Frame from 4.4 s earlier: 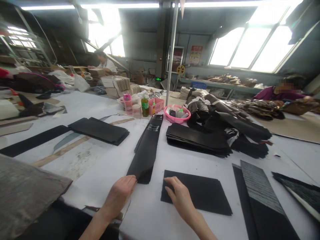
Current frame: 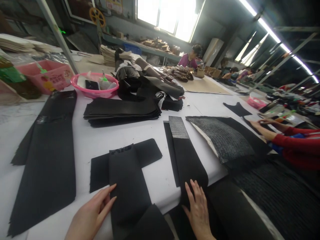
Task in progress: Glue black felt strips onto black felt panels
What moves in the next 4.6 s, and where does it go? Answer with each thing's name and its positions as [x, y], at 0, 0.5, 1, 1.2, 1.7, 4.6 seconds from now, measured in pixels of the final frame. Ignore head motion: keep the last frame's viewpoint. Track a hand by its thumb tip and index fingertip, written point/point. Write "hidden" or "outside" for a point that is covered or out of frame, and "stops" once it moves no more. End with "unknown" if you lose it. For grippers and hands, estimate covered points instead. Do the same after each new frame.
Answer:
black felt strip with glued end: [129, 193] [130, 194] [130, 194] [130, 194] [129, 176] [129, 176]
black felt strip with gray patch: [187, 161] [187, 161] [187, 161] [187, 161] [190, 162] [128, 175]
left hand: [116, 198]/[116, 186] [116, 197]/[115, 186] [115, 197]/[115, 186] [115, 197]/[115, 186] [146, 196]/[149, 185] [107, 199]/[108, 195]
right hand: [187, 199]/[186, 183] [193, 195]/[189, 187] [194, 192]/[191, 192] [194, 190]/[192, 190] [202, 179]/[203, 179] [138, 151]/[137, 148]

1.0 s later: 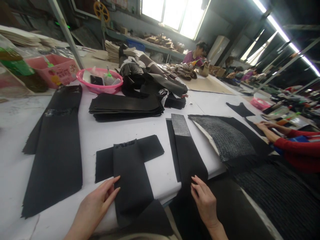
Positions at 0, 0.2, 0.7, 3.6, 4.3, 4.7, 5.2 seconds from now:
black felt strip with glued end: [133, 187] [133, 187] [132, 170] stops
black felt strip with gray patch: [189, 158] [189, 158] [193, 158] [133, 168] [128, 165] [129, 161] [128, 159]
left hand: [119, 188]/[119, 178] [119, 189]/[119, 178] [150, 188]/[152, 178] [112, 189]/[114, 186] [119, 154]/[116, 160] [116, 150]/[116, 158] [115, 148]/[115, 156]
right hand: [194, 187]/[191, 187] [195, 186]/[192, 185] [204, 175]/[204, 175] [142, 145]/[141, 143] [136, 144]/[139, 149] stops

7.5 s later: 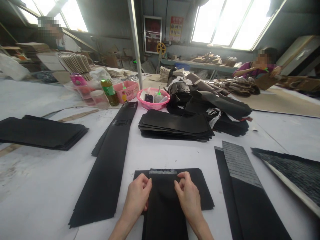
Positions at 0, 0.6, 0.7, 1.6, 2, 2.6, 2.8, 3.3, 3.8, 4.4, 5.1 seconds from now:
black felt strip with gray patch: [166, 209] [165, 210] [165, 210] [166, 211] [166, 213] [164, 217] [163, 219] [163, 222] [163, 224] [165, 221] [165, 221]
left hand: [151, 178]/[149, 187] [150, 178]/[149, 186] [151, 178]/[149, 186] [151, 178]/[149, 186] [151, 178]/[149, 185] [151, 178]/[149, 185] [150, 178]/[148, 186] [148, 183]/[146, 185] [148, 186]/[147, 184] [149, 186]/[148, 183] [152, 185]/[158, 181]
right hand: [178, 182]/[179, 179] [177, 182]/[178, 179] [177, 182]/[178, 179] [178, 183]/[178, 180] [178, 182]/[177, 179] [178, 182]/[177, 180] [178, 182]/[174, 180] [176, 184]/[169, 180] [181, 183]/[179, 176] [181, 191]/[181, 190] [168, 173]/[165, 170]

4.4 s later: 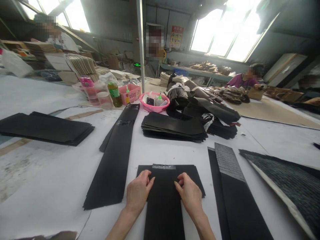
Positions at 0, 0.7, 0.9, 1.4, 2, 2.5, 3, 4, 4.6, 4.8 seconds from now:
left hand: [152, 177]/[151, 175] [154, 177]/[159, 174] [155, 173]/[157, 172] [153, 171]/[160, 165] [156, 171]/[161, 166] [158, 172]/[163, 168] [158, 173]/[163, 167] [159, 174]/[166, 167] [160, 173]/[169, 167] [159, 174]/[169, 167]
right hand: [178, 182]/[179, 181] [168, 168]/[165, 165] [167, 168]/[166, 166] [168, 168]/[166, 167] [166, 168]/[165, 169] [168, 171]/[163, 169] [169, 170]/[166, 170] [173, 171]/[172, 171] [178, 171]/[174, 171] [180, 172]/[175, 171]

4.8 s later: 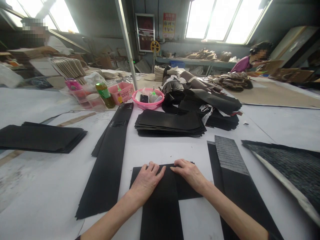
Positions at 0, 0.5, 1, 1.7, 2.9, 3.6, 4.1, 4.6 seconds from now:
black felt strip with glued end: [162, 207] [161, 210] [161, 211] [161, 208] [163, 208] [165, 212] [164, 215] [162, 224]
black felt strip with gray patch: [162, 207] [161, 210] [161, 211] [161, 208] [163, 208] [165, 212] [164, 215] [162, 224]
left hand: [155, 175]/[164, 167] [153, 173]/[159, 167] [149, 173]/[154, 168] [147, 174]/[154, 168] [142, 176]/[151, 168] [140, 176]/[147, 170] [141, 176]/[147, 170] [139, 176]/[144, 169]
right hand: [176, 172]/[171, 170] [166, 173]/[163, 169] [167, 172]/[158, 167] [166, 172]/[156, 167] [170, 172]/[162, 167] [167, 170]/[167, 168] [165, 169]/[165, 170] [165, 174]/[166, 177]

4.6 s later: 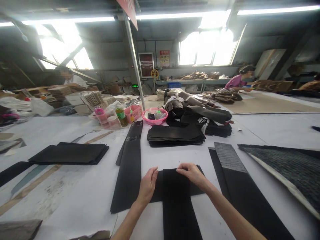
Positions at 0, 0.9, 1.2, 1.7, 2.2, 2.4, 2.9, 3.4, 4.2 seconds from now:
black felt strip with glued end: [179, 207] [176, 215] [175, 216] [175, 219] [174, 218] [171, 212] [163, 205] [178, 183] [176, 130]
black felt strip with gray patch: [179, 207] [176, 215] [175, 216] [175, 219] [174, 218] [171, 212] [163, 205] [178, 183] [176, 130]
left hand: [159, 173]/[161, 169] [166, 179]/[166, 182] [164, 179]/[164, 184] [164, 181]/[164, 189] [168, 184]/[167, 192] [165, 181]/[163, 189] [159, 175]/[158, 182] [170, 206]/[172, 191] [149, 143]/[147, 143]
right hand: [178, 169]/[178, 173] [171, 177]/[173, 182] [170, 178]/[172, 184] [168, 182]/[172, 189] [171, 183]/[177, 191] [174, 184]/[181, 191] [197, 170]/[193, 169] [189, 148]/[189, 152] [202, 122]/[203, 123]

